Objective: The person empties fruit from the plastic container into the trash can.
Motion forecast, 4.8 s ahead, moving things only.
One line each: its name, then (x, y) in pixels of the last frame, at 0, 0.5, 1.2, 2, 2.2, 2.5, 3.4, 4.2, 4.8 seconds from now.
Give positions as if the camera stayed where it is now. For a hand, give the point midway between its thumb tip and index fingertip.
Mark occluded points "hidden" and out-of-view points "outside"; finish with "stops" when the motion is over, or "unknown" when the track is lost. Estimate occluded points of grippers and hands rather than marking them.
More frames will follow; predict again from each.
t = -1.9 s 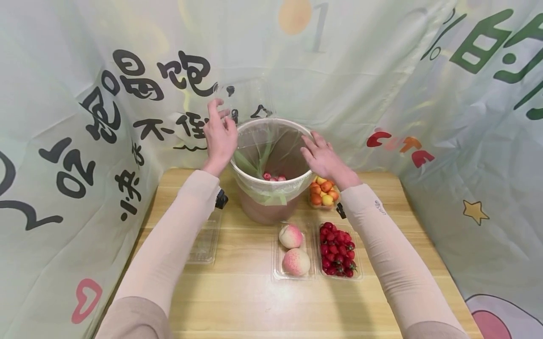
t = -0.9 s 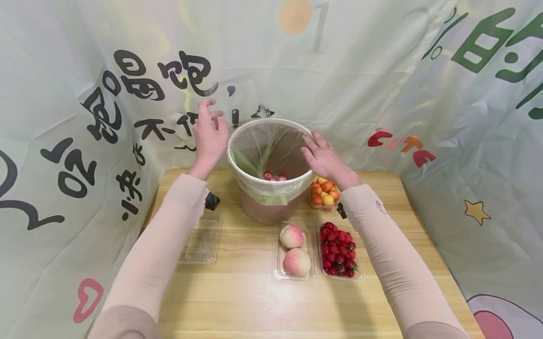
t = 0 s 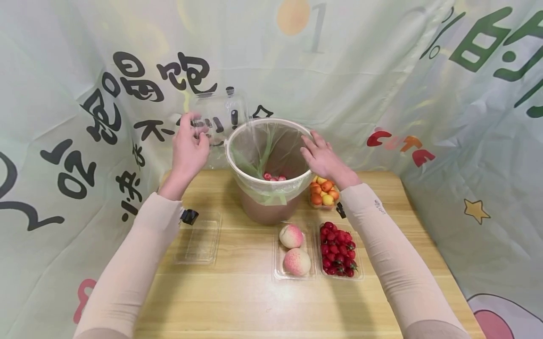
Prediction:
empty clear plastic container: (218, 118) (210, 137) (203, 166) (216, 207) (222, 217) (231, 227) (247, 248) (244, 252) (243, 252)
left hand: (204, 125) (195, 138) (185, 161) (203, 205) (210, 213) (219, 220) (233, 235) (229, 238) (231, 228)

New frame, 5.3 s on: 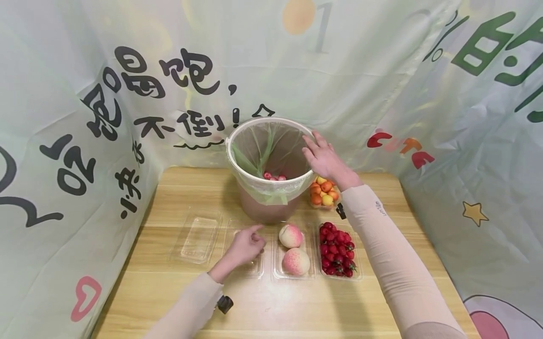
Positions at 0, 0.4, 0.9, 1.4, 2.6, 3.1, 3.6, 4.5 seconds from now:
clear plastic peach container: (294, 251) (294, 251) (294, 251) (294, 251) (297, 254) (297, 255) (293, 249) (293, 230)
pink and cream peach: (291, 236) (291, 236) (291, 236) (291, 236) (293, 239) (293, 239) (287, 231) (287, 209)
pink and cream peach: (296, 262) (296, 262) (296, 262) (296, 262) (298, 265) (297, 266) (292, 261) (293, 245)
left hand: (267, 235) (276, 239) (279, 241) (280, 242) (282, 247) (280, 248) (274, 240) (272, 220)

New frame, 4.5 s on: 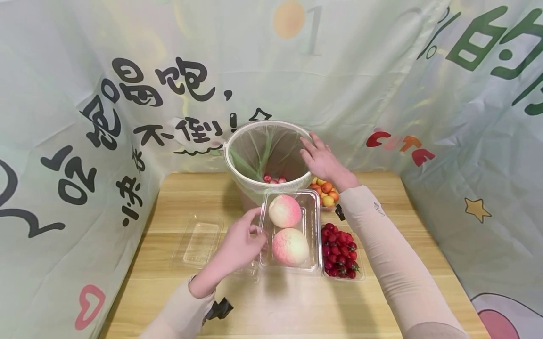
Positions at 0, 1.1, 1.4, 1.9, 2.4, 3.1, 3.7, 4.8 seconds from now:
clear plastic peach container: (290, 232) (278, 187) (273, 170) (271, 157) (265, 142) (261, 131) (261, 129) (257, 124)
pink and cream peach: (284, 211) (270, 171) (262, 155) (260, 139) (255, 125) (250, 116) (254, 117) (250, 112)
pink and cream peach: (290, 247) (276, 204) (269, 185) (268, 166) (263, 152) (260, 145) (260, 145) (257, 138)
left hand: (270, 223) (257, 184) (252, 169) (250, 152) (247, 137) (241, 130) (245, 129) (239, 123)

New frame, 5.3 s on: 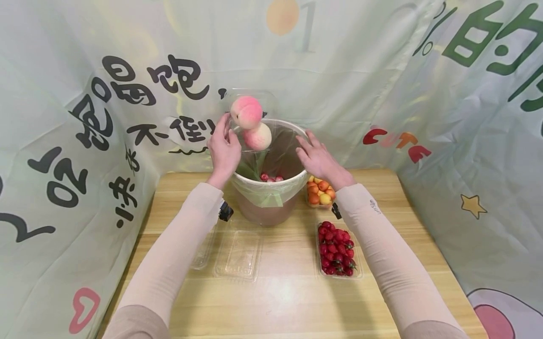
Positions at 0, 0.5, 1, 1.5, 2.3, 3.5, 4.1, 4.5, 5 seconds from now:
clear plastic peach container: (252, 121) (252, 122) (250, 121) (250, 120) (248, 118) (244, 110) (253, 132) (261, 149) (268, 172)
pink and cream peach: (246, 112) (246, 114) (243, 115) (253, 132) (253, 131) hidden hidden hidden hidden
pink and cream peach: (257, 137) (258, 138) (256, 136) (262, 159) hidden hidden hidden hidden hidden
left hand: (235, 121) (233, 122) (231, 120) (228, 121) (228, 117) (227, 117) (234, 133) (244, 154) (250, 172)

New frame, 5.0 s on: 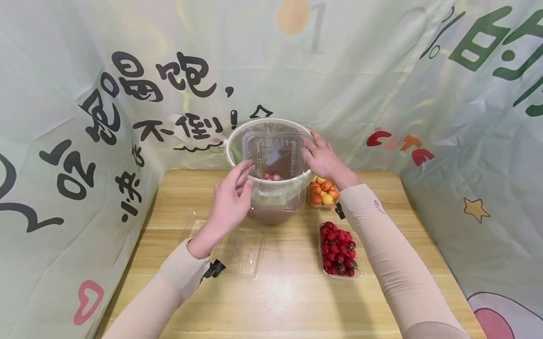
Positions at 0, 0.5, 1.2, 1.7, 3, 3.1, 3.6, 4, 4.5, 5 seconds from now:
clear plastic peach container: (274, 170) (281, 193) (288, 223) (290, 231) (293, 259) stops
left hand: (257, 170) (262, 190) (271, 216) (275, 225) (278, 253) (278, 253) (278, 254) (273, 247) (233, 194) (231, 136)

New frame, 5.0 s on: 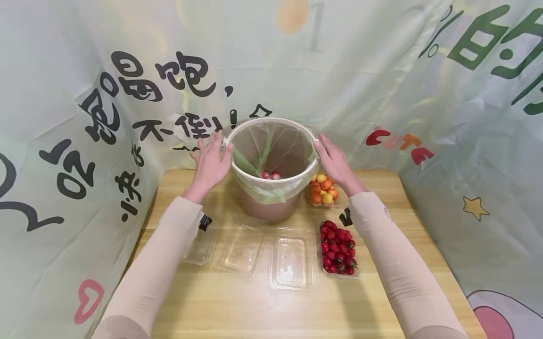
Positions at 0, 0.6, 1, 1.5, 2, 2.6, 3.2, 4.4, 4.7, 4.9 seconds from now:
container of orange and yellow fruit: (323, 191) (323, 191) (323, 191) (323, 191) (323, 191) (323, 190) (324, 187) (339, 155) (342, 146) (344, 138)
left hand: (230, 135) (244, 135) stops
right hand: (324, 136) (343, 154) (350, 164) (350, 179) (347, 191) (345, 197) (345, 195) (361, 163) (365, 154) (367, 145)

